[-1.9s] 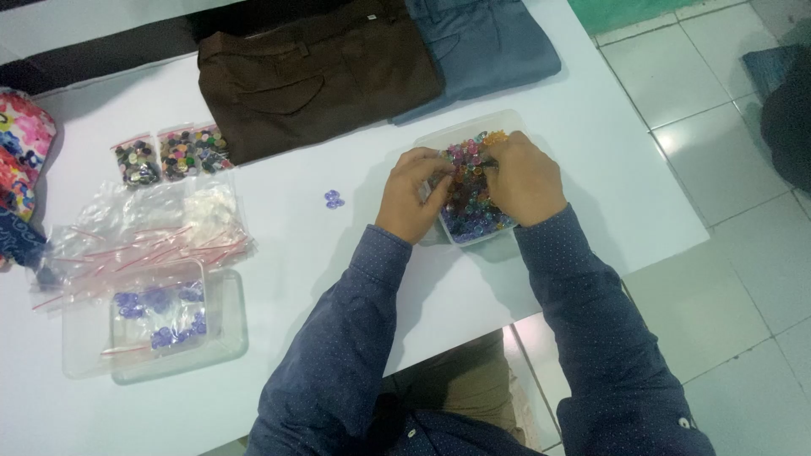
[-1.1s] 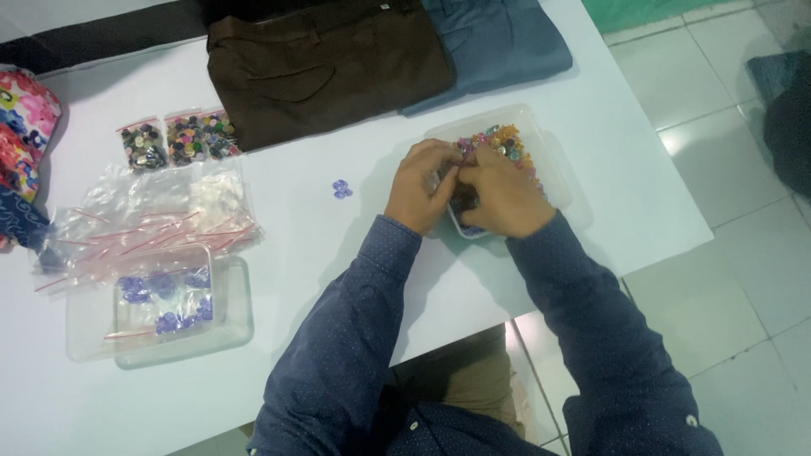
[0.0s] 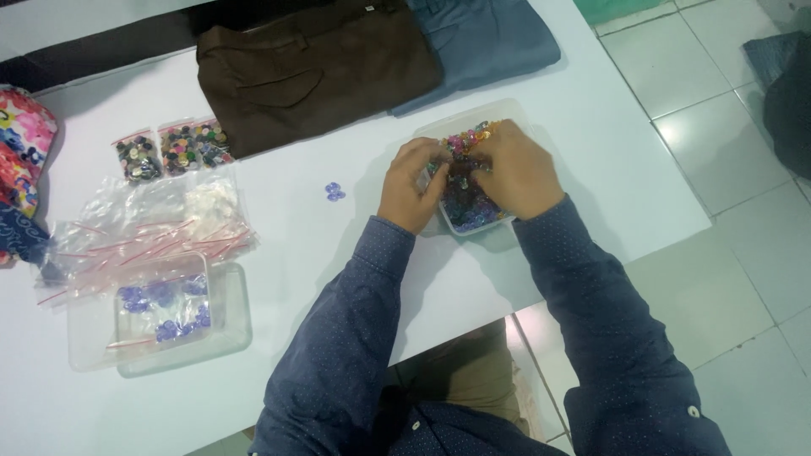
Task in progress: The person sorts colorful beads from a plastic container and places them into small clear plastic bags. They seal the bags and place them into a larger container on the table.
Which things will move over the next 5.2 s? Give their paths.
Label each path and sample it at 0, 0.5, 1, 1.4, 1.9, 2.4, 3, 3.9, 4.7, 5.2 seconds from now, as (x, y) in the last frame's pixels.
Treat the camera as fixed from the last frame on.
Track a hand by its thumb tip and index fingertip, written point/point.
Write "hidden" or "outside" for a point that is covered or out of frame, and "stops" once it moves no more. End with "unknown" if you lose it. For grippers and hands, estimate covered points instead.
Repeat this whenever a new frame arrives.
left hand: (446, 165)/(451, 157) (447, 164)/(452, 154) (457, 166)/(462, 155) (453, 168)/(458, 158) (437, 171)/(444, 162) (436, 166)/(442, 157) (434, 164)/(440, 155) (335, 211)/(338, 201) (329, 214)/(332, 207) (329, 216)/(328, 205)
right hand: (478, 173)/(473, 157) (487, 152)/(479, 145) (492, 152)/(483, 137) (474, 168)/(466, 152) (476, 168)/(470, 155) (464, 168)/(454, 160) (454, 166)/(458, 154) (357, 214)/(353, 204) (338, 213)/(339, 204) (348, 214)/(346, 200)

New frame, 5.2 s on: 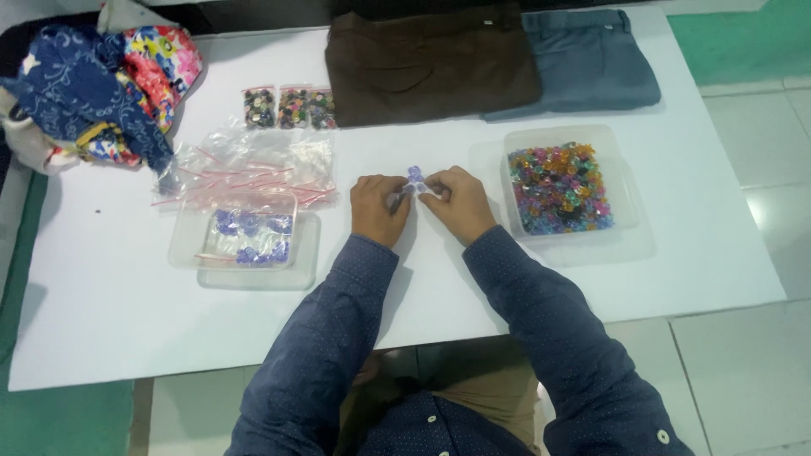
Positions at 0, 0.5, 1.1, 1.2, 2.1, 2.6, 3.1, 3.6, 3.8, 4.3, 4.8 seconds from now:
left hand: (405, 195)/(407, 184) (423, 195)/(429, 185) (538, 201)/(548, 186) (536, 205)/(550, 186) (533, 204)/(539, 204) (522, 206)/(528, 199) (522, 203)/(543, 180) (571, 184)/(586, 178) (566, 187)/(570, 185) (553, 196)/(563, 186) (543, 198)/(548, 188)
right hand: (425, 196)/(426, 183) (442, 222)/(439, 203) (596, 207)/(594, 197) (590, 213)/(589, 200) (654, 207)/(637, 190) (575, 216)/(563, 213) (601, 187)/(578, 167) (613, 195)/(601, 175) (616, 195)/(608, 177) (599, 198)/(590, 179) (584, 193)/(582, 181)

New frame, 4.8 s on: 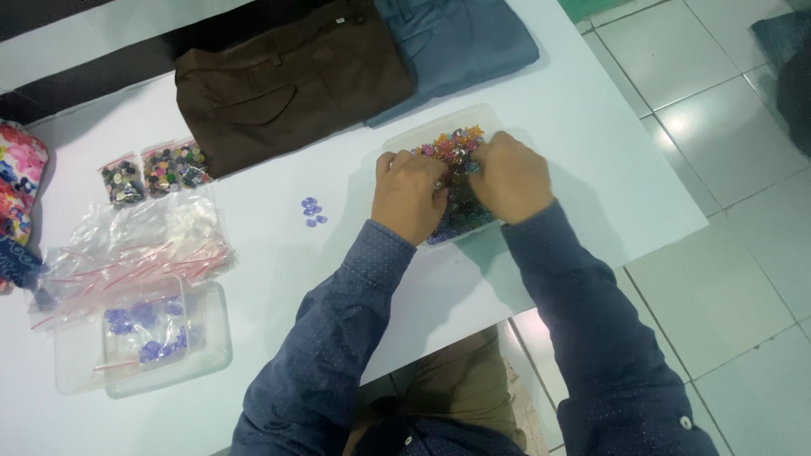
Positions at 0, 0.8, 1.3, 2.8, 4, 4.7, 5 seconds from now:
left hand: (438, 192)/(440, 180) (444, 162)/(449, 148) (411, 181)/(413, 176) (420, 180)/(427, 173) (308, 244)/(310, 235) (294, 239)/(295, 223) (295, 236)/(291, 216)
right hand: (478, 174)/(475, 160) (454, 166)/(444, 135) (460, 176)/(453, 164) (439, 179)/(432, 168) (316, 238)/(309, 232) (315, 229)/(308, 218) (307, 229)/(299, 214)

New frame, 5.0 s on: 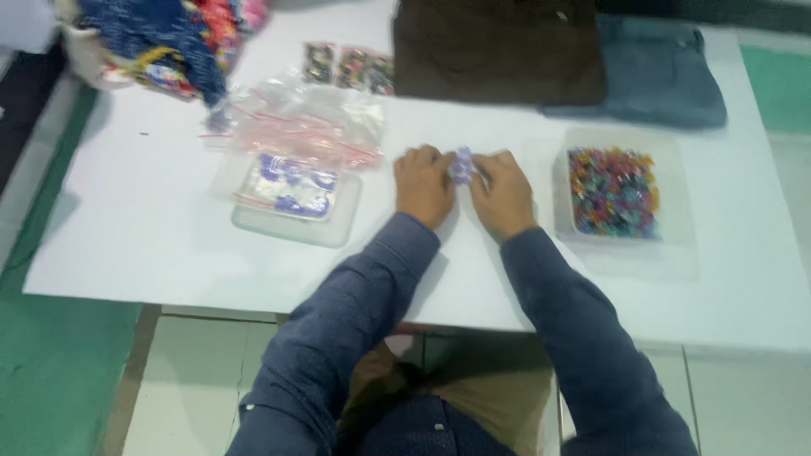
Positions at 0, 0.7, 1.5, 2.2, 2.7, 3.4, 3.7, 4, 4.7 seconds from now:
small clear zip bag: hidden hidden (310, 100) (468, 119) (468, 111) (470, 103) (465, 117) (468, 119) (468, 132)
left hand: (447, 179)/(453, 160) (403, 186)/(402, 172) (296, 110)/(306, 95) (466, 117)/(474, 88) (457, 124)/(465, 107) (454, 127)/(463, 113) (455, 130)/(463, 116) (463, 129)/(469, 111) (468, 149)/(479, 107)
right hand: (474, 174)/(470, 159) (409, 168)/(405, 160) (324, 103)/(319, 105) (468, 128)/(472, 108) (471, 125)/(471, 113) (470, 123)/(467, 114) (469, 129)/(466, 117) (475, 121)/(471, 114) (483, 125)/(475, 113)

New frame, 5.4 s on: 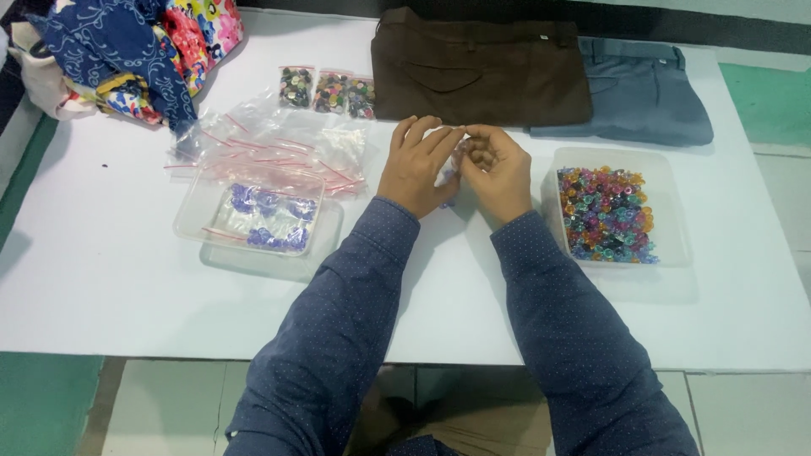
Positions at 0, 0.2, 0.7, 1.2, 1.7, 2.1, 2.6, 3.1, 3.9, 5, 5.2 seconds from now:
small clear zip bag: (447, 162) (451, 161) (445, 151) (438, 149) (434, 145) (434, 144) (436, 145) (437, 150) (437, 147) (448, 149) (447, 148)
left hand: (455, 174)/(464, 133) (456, 172)/(464, 132) (447, 160)/(450, 124) (444, 157)/(442, 121) (443, 151)/(438, 111) (443, 151)/(438, 112) (440, 154)/(438, 114) (443, 159)/(442, 123) (448, 154)/(444, 117) (453, 160)/(453, 124) (453, 156)/(451, 121)
right hand: (462, 153)/(467, 130) (469, 151)/(470, 127) (463, 176)/(446, 170) (459, 175)/(447, 168) (454, 172)/(447, 163) (450, 184)/(445, 178) (464, 143)/(463, 136) (461, 144)/(459, 135) (469, 148)/(467, 143) (468, 144)/(472, 134) (469, 144)/(473, 134)

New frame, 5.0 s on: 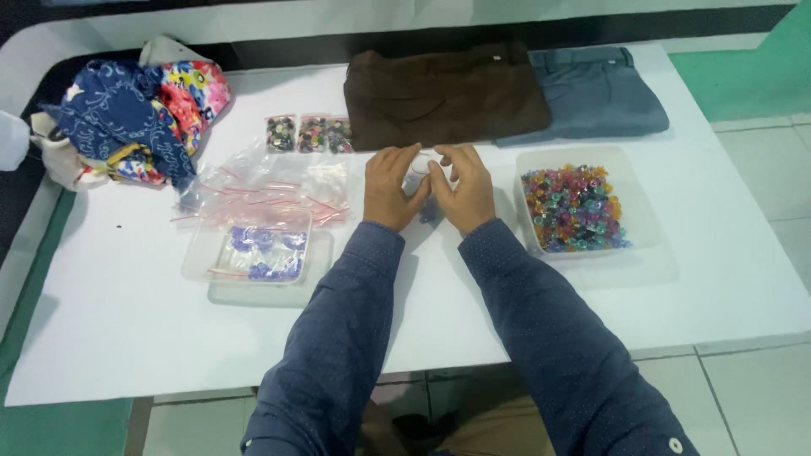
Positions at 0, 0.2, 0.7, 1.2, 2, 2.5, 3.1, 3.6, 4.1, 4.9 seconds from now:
small clear zip bag: (419, 168) (418, 167) (415, 167) (407, 167) (404, 164) (394, 158) (422, 166) (398, 159) (401, 166) (380, 156)
cluster of purple beads: (428, 213) (428, 213) (428, 213) (431, 199) hidden hidden (424, 165) (391, 166) (395, 175) (378, 165)
left hand: (426, 177)/(420, 145) (426, 174)/(418, 143) (424, 170)/(414, 140) (419, 168)/(409, 139) (416, 166)/(403, 136) (409, 161)/(389, 136) (435, 174)/(420, 142) (413, 162)/(393, 134) (417, 167)/(400, 140) (399, 156)/(374, 134)
right hand: (433, 161)/(436, 153) (434, 161)/(437, 153) (437, 162)/(438, 154) (415, 204)/(427, 188) (422, 208)/(424, 199) (429, 196)/(423, 192) (436, 152)/(432, 146) (429, 198)/(439, 184) (431, 189)/(426, 186) (435, 190)/(442, 180)

